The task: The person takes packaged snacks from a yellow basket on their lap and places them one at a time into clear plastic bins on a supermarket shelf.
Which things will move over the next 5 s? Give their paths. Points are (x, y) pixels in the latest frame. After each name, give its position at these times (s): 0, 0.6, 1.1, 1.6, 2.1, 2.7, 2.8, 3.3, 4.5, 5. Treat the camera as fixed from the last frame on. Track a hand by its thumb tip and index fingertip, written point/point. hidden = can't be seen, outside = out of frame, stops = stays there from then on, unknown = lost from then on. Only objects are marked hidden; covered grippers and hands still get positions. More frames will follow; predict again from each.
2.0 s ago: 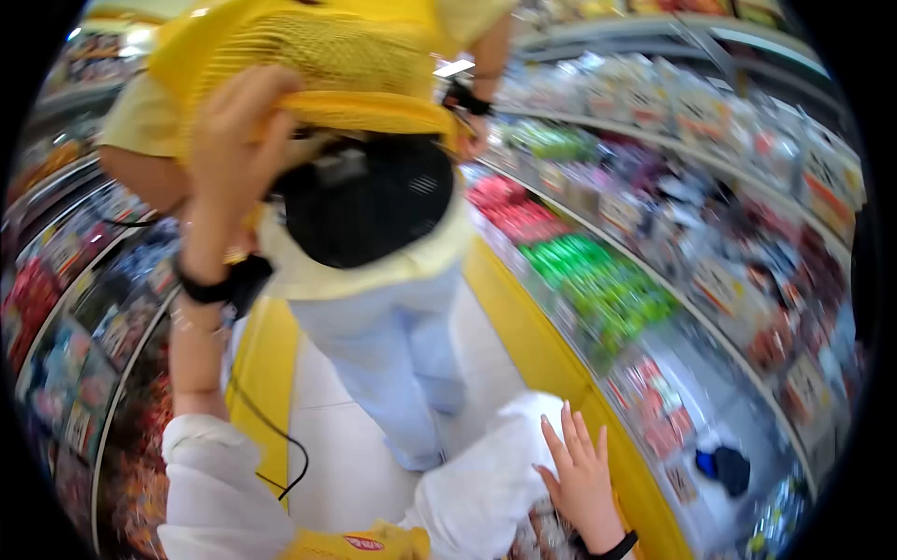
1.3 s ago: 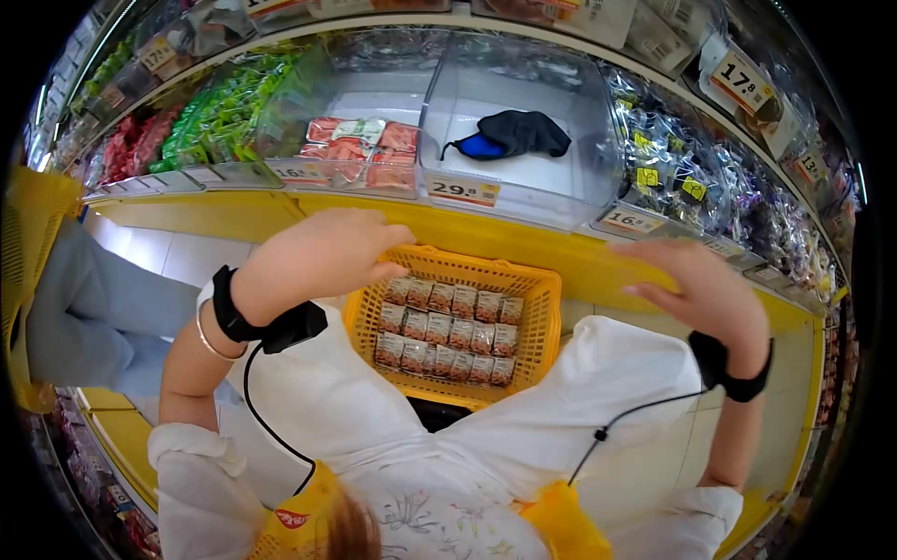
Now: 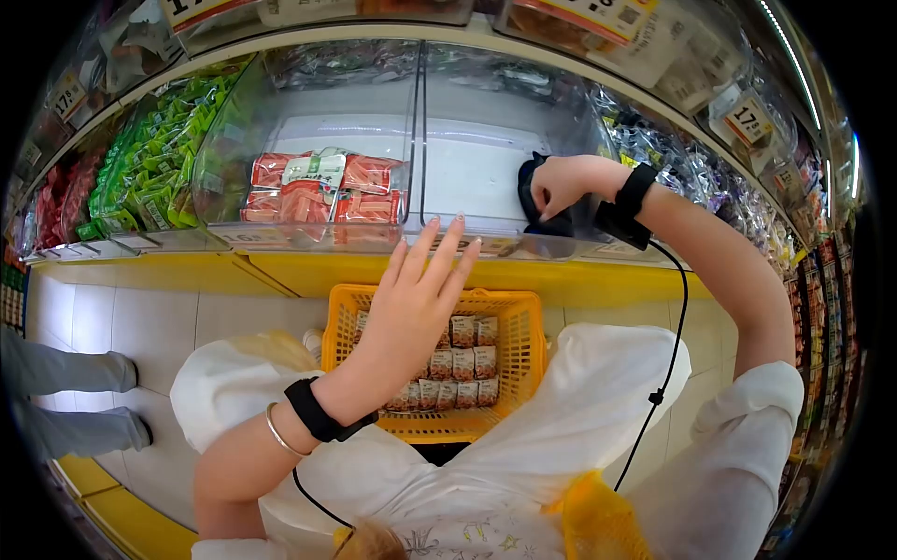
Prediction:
black and blue cloth: (535, 196) (601, 277) (602, 328) (579, 325) (558, 322) (511, 334) stops
small white and brown snack packet: (373, 328) (373, 328) (373, 328) (373, 328) (373, 328) (373, 328) (373, 328) (364, 314) (460, 329) (484, 315)
left hand: (433, 286)/(475, 240) (454, 270)/(484, 240) (568, 337)/(565, 312) (561, 320)/(559, 312) (561, 302)/(557, 295) (454, 384)/(455, 373) (407, 355)/(407, 348) (352, 310)/(353, 296) (455, 296)/(461, 307) (461, 298)/(452, 298)
right hand: (555, 211)/(548, 201) (714, 232)/(705, 223) (609, 308)/(618, 301) (629, 315)/(624, 306) (611, 305)/(608, 297) (594, 335)/(584, 318) (592, 332)/(581, 316) (576, 335)/(568, 317) (457, 349)/(437, 298) (472, 330)/(469, 297)

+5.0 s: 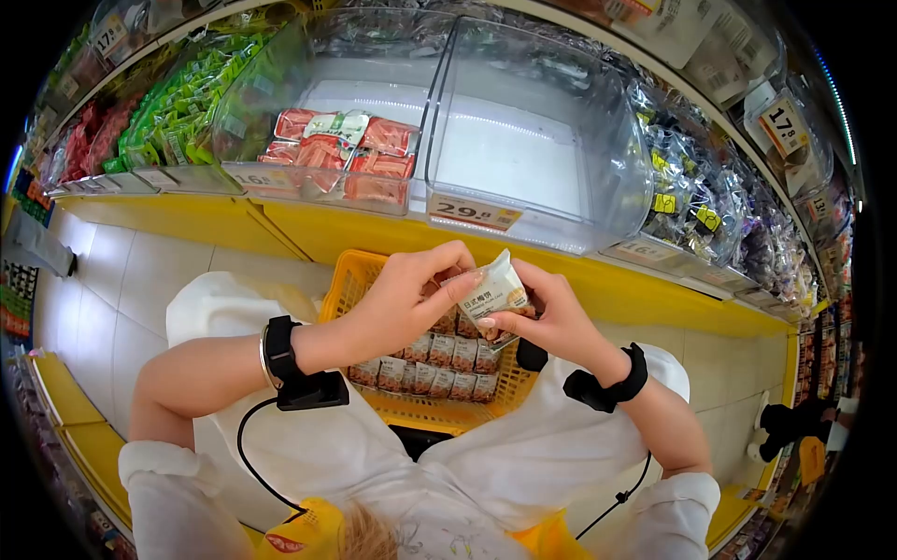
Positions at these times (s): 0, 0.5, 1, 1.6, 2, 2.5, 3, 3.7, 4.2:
small white and brown snack packet: (496, 298) (498, 289) (546, 96) (488, 81) (485, 74) (487, 81) (480, 84) stops
small white and brown snack packet: hidden hidden hidden hidden hidden hidden hidden (383, 301) (420, 315)
left hand: (475, 278)/(466, 279) (473, 260)/(464, 277) (451, 201)/(465, 182) (446, 246)/(497, 202) (448, 243)/(489, 206) (450, 239)/(488, 209) (437, 289)/(455, 272) (397, 301)/(379, 303) (420, 323)/(409, 305)
right hand: (484, 318)/(487, 283) (496, 305)/(494, 273) (560, 109)/(565, 95) (492, 86)/(485, 66) (486, 71)/(482, 54) (494, 75)/(491, 58) (462, 178)/(478, 171) (532, 292)/(547, 284) (514, 308)/(523, 291)

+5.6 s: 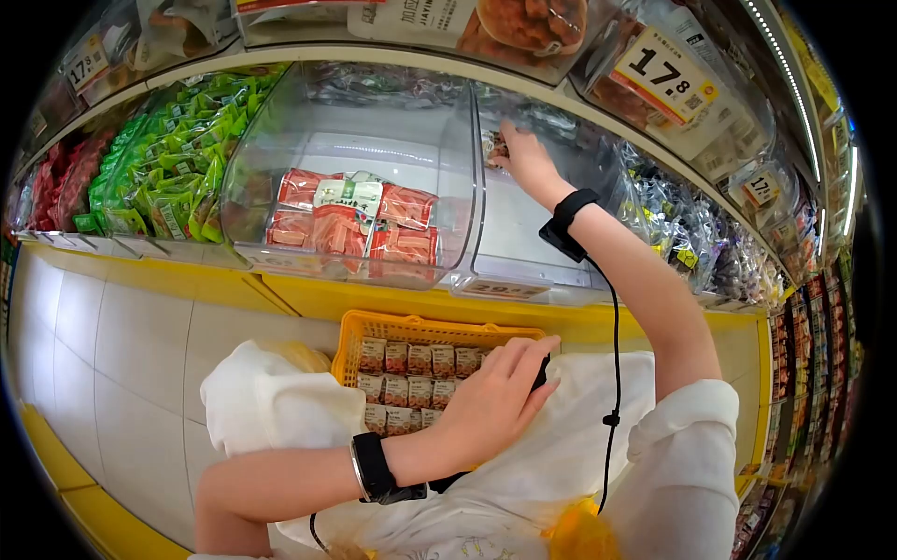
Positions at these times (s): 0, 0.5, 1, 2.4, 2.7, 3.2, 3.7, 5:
small white and brown snack packet: (495, 146) (495, 147) (492, 149) (485, 168) (481, 165) (489, 256) (491, 276) hidden
left hand: (549, 382)/(551, 336) (541, 377)/(546, 332) (532, 364)/(535, 323) (511, 386)/(519, 355) (509, 385)/(519, 356) (505, 398)/(519, 370) (498, 400)/(513, 376) (454, 365)/(434, 352)
right hand: (496, 153)/(506, 134) (491, 146)/(519, 123) (488, 145)/(513, 146) (494, 170)/(493, 154) (494, 164)/(488, 157) (505, 250)/(499, 241) (508, 272)/(491, 272) (633, 298)/(632, 291)

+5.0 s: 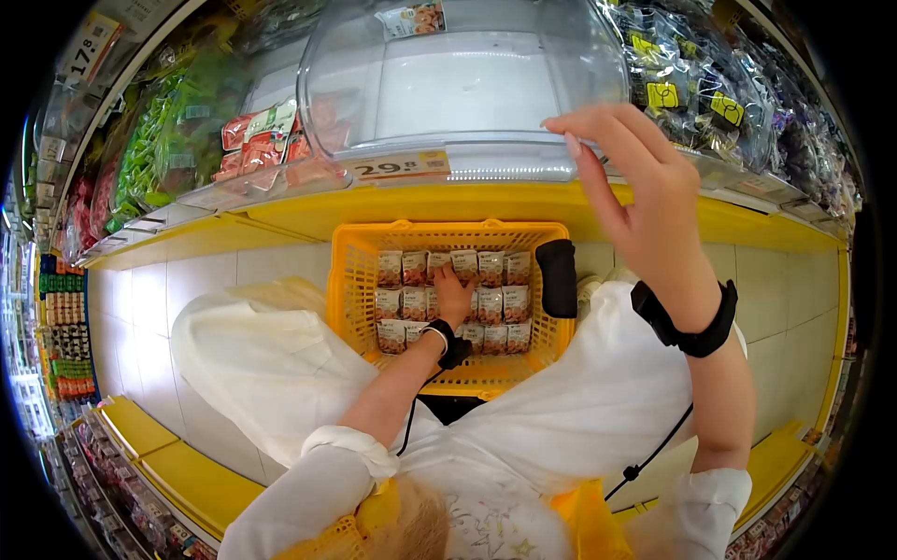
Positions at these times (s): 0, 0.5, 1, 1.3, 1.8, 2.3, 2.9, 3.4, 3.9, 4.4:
small white and brown snack packet: (440, 266) (465, 299) (424, 84) (422, 131) (413, 147) (413, 146) (396, 140) stops
small white and brown snack packet: hidden hidden hidden hidden hidden hidden hidden (417, 264) (494, 347) (424, 105)
left hand: (473, 274)/(452, 261) (451, 297)/(458, 279) (392, 77)/(408, 57) (399, 128)/(411, 119) (458, 125)/(453, 135) (450, 117)/(431, 120) (437, 270)/(421, 272) (447, 263)/(424, 248) (480, 357)/(490, 334) (385, 97)/(412, 82)
right hand: (581, 143)/(567, 128) (558, 160)/(541, 143) (552, 129)/(533, 112) (542, 149)/(526, 135) unknown

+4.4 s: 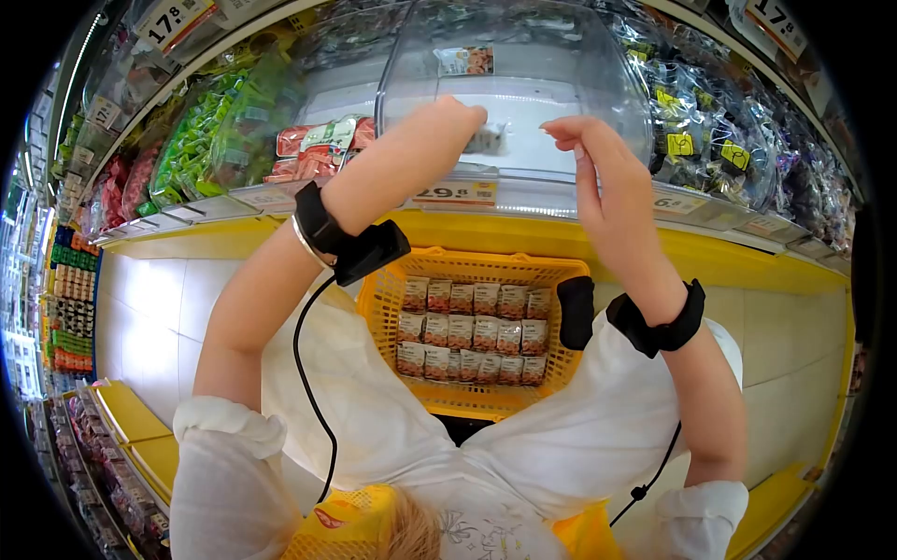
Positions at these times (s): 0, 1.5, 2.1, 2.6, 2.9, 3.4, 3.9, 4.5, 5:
small white and brown snack packet: (484, 140) (473, 160) (466, 157) stops
small white and brown snack packet: hidden hidden hidden (511, 334) (516, 331) (564, 207) (471, 141) (479, 150) (481, 150)
left hand: (449, 129)/(473, 118) (503, 142)/(477, 149) (563, 264)/(556, 219) (520, 340)/(499, 344) (521, 333)/(507, 334) (505, 228)/(508, 192) (434, 131)/(460, 124) (485, 130)/(467, 138) (486, 134)/(477, 135)
right hand: (590, 156)/(561, 125) (574, 160)/(545, 131) (596, 157)/(570, 121) (587, 154)/(572, 128) (586, 147)/(571, 124) (598, 128)/(577, 102) (576, 129)/(555, 112) (568, 141)/(547, 125) (564, 144)/(547, 129)

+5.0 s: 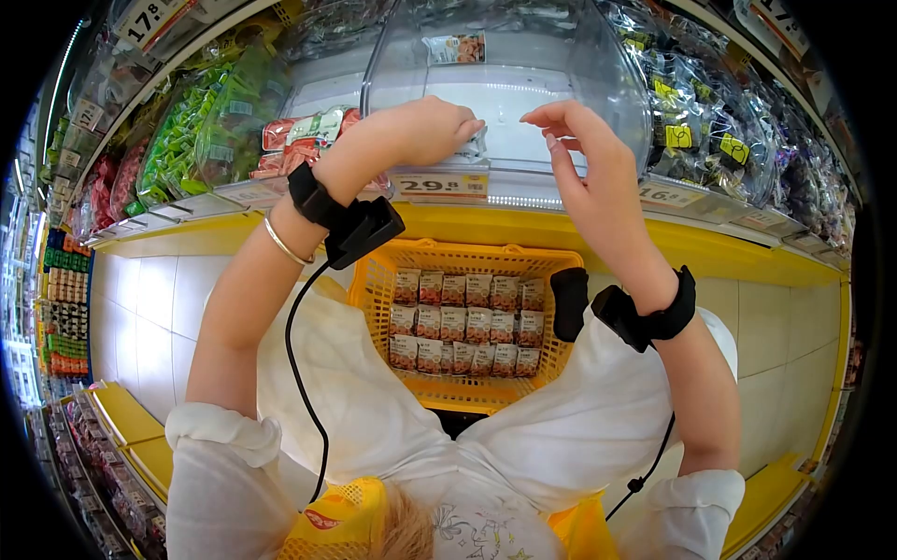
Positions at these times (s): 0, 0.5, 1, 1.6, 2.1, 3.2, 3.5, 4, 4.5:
small white and brown snack packet: hidden hidden hidden hidden hidden hidden hidden (535, 320) (583, 245)
left hand: (478, 124)/(468, 126) (476, 128)/(445, 138) (481, 124)/(466, 129) (487, 128)/(464, 135) (485, 124)/(457, 133) (545, 328)/(558, 328) (518, 330)/(512, 323) (537, 322)/(532, 302) (557, 260)/(568, 206)

